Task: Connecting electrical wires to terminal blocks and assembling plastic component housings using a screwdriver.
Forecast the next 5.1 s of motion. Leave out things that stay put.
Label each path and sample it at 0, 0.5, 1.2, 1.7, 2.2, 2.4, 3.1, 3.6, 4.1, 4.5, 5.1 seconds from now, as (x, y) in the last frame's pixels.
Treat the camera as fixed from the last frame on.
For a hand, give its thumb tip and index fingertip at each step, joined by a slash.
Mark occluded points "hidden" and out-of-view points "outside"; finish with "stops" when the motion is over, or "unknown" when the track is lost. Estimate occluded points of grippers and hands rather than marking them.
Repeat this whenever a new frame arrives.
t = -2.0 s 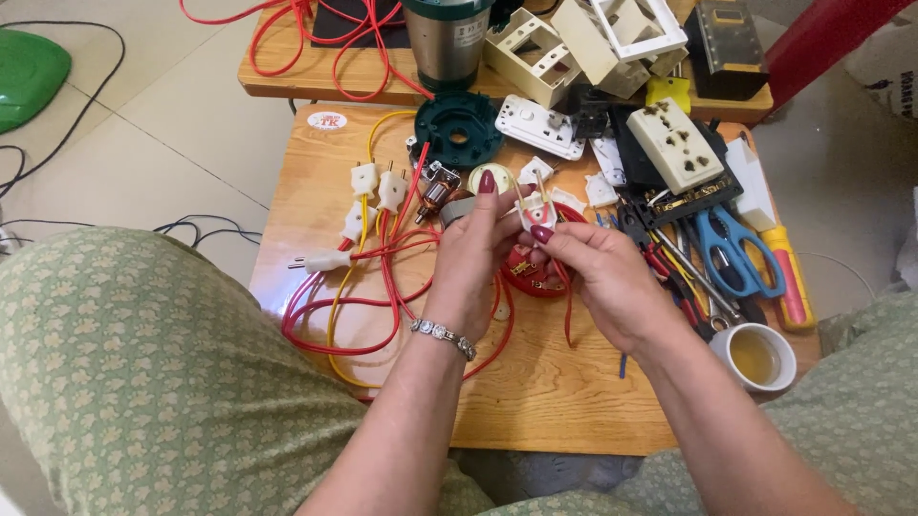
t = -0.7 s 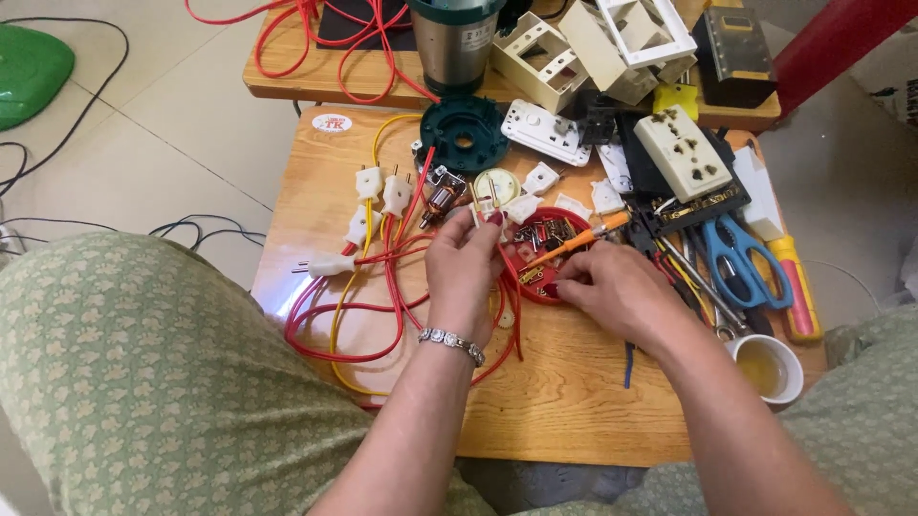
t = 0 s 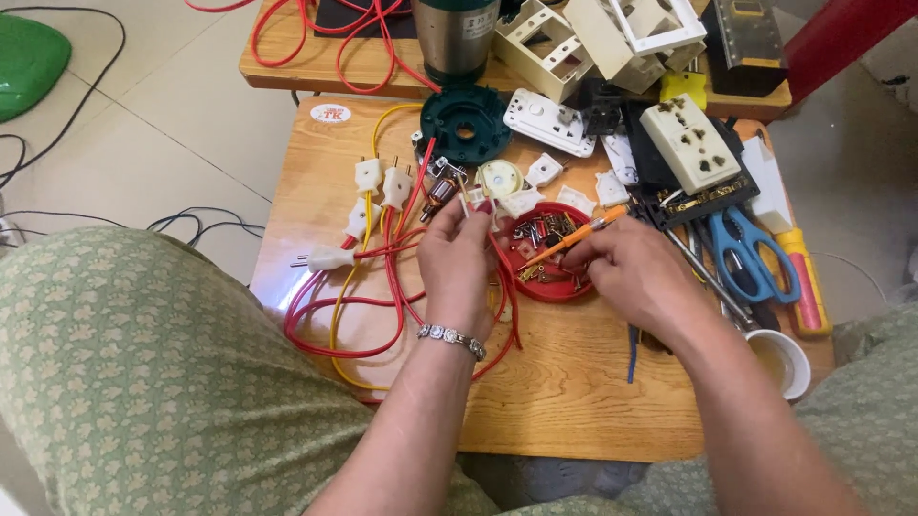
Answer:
white two-pin plug body with short red wire: (478, 205) (471, 202) (475, 206) (477, 208) (475, 207) (472, 206) (479, 204) (477, 203) (479, 202) (538, 210) (521, 208)
small orange screwdriver: (578, 235) (575, 234) (589, 242) (611, 254) stops
left hand: (487, 215)/(476, 196) (480, 214)/(466, 196) (483, 219)/(473, 199) (485, 220)/(474, 201) (481, 220)/(471, 200) (480, 217)/(468, 199) (487, 215)/(474, 197) (487, 215)/(474, 197) (485, 217)/(471, 198) (544, 227)/(528, 201) (522, 220)/(511, 204)
right hand: (601, 266)/(574, 267) (597, 246)/(589, 231) (558, 254)/(541, 240) (533, 259)/(523, 248) (529, 252)/(520, 247) (552, 238)/(545, 232) (587, 252)/(583, 249) (561, 226)/(552, 219) (571, 220)/(568, 217) (569, 216)/(566, 212) (605, 213)/(600, 208)

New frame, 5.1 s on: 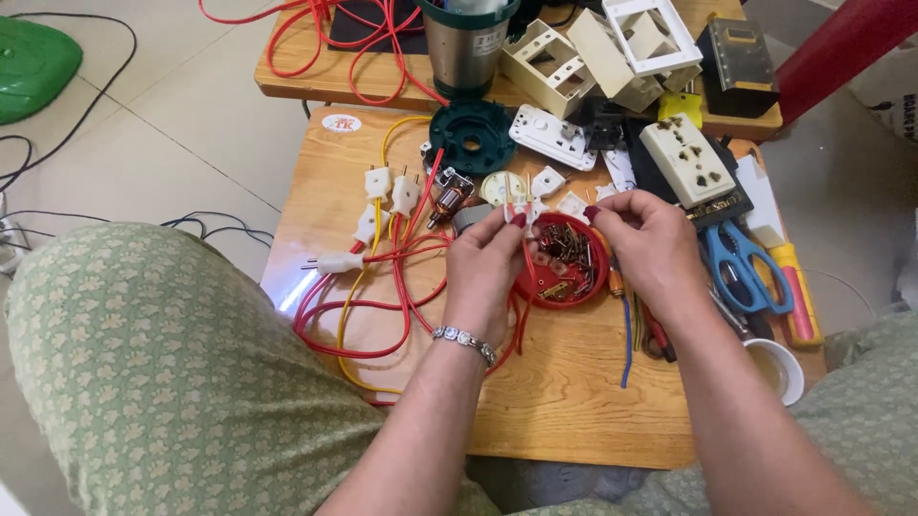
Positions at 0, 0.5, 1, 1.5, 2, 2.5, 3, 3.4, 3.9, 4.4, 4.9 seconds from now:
white two-pin plug body with short red wire: (519, 216) (550, 200) (559, 214) (497, 212) (478, 213) (470, 213) (493, 197) (532, 219) (560, 230) (545, 227) (536, 226)
white plastic plug cover: (521, 212) (521, 212) (521, 212) (521, 212) (521, 212) (511, 220) (541, 183) (553, 212) (575, 233) (557, 222) (549, 222)
left hand: (520, 228)/(510, 213) (547, 229)/(544, 203) (566, 245)/(547, 200) (518, 221)/(485, 199) (508, 218)/(463, 198) (491, 216)/(454, 201) (500, 219)/(482, 196) (528, 223)/(534, 210) (545, 230)/(546, 215) (527, 221)/(537, 214) (512, 214)/(526, 214)
right hand: (600, 223)/(595, 218) (589, 177)/(568, 195) (580, 198)/(570, 195) (570, 251)/(565, 246) (556, 250)/(552, 240) (537, 241)/(524, 215) (539, 203)/(540, 187) (563, 199)/(556, 193) (575, 228)/(579, 219) (556, 246)/(569, 209) (548, 248)/(567, 217)

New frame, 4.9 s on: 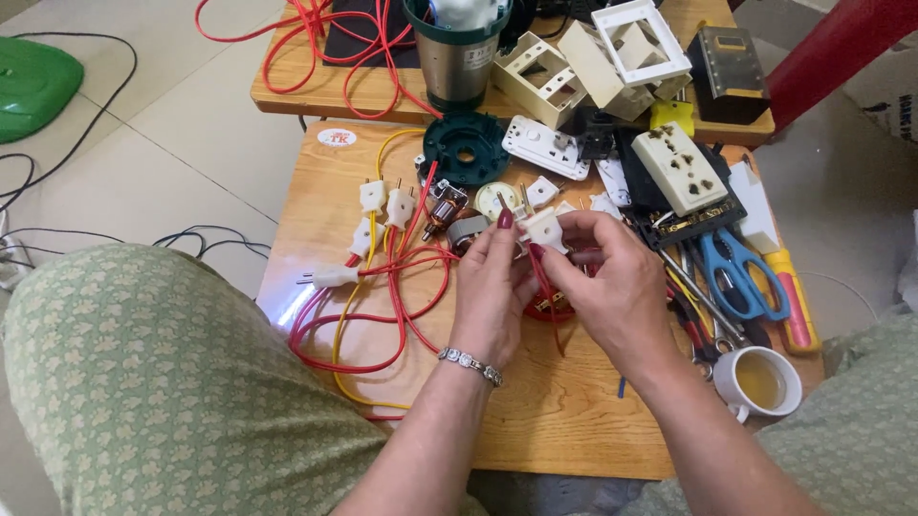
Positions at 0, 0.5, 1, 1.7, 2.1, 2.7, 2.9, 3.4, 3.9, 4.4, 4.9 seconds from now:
white two-pin plug body with short red wire: (532, 232) (531, 229) (529, 224) (549, 230) (555, 230) (556, 233) stops
white plastic plug cover: (544, 229) (573, 228) (606, 258) (621, 233) stops
left hand: (508, 220)/(523, 221) (526, 222)/(527, 215) (533, 234)/(526, 219) (558, 241)/(547, 220) (559, 244)/(548, 224) (560, 246)/(552, 228) (559, 249)/(553, 228) (556, 248)/(551, 223) (544, 239)/(539, 224) (552, 243)/(551, 225) (560, 252)/(558, 230)
right hand: (544, 255)/(563, 223) (610, 227)/(602, 218) (626, 211)/(591, 213) (560, 216)/(573, 211) (567, 214)/(572, 210) (571, 220)/(569, 214) (567, 219)/(570, 214) (558, 227)/(560, 219) (582, 209)/(580, 202) (563, 223)/(569, 209) (570, 226)/(572, 220)

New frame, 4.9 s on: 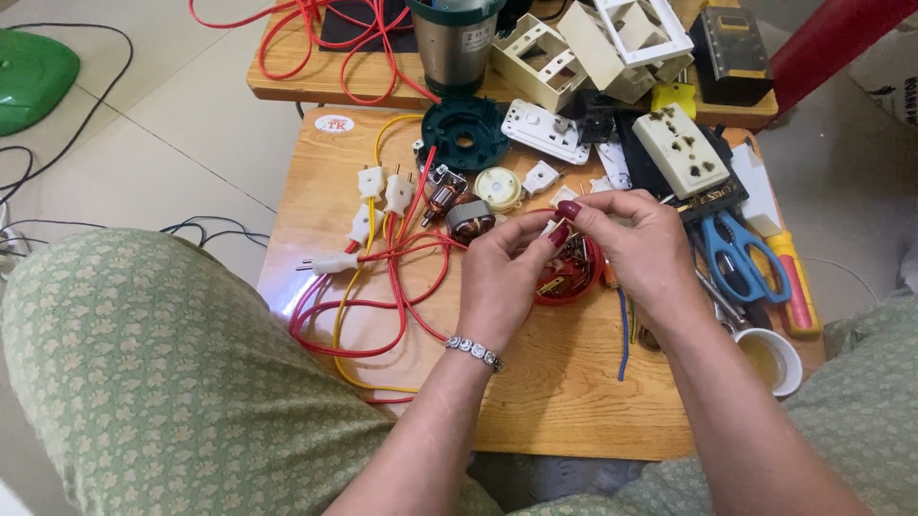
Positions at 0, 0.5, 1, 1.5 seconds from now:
white two-pin plug body with short red wire: (554, 229) (553, 224) (532, 232) (534, 230)
left hand: (558, 241)/(555, 218) (551, 232)/(550, 217) (519, 227)/(515, 209) (525, 223)/(525, 200)

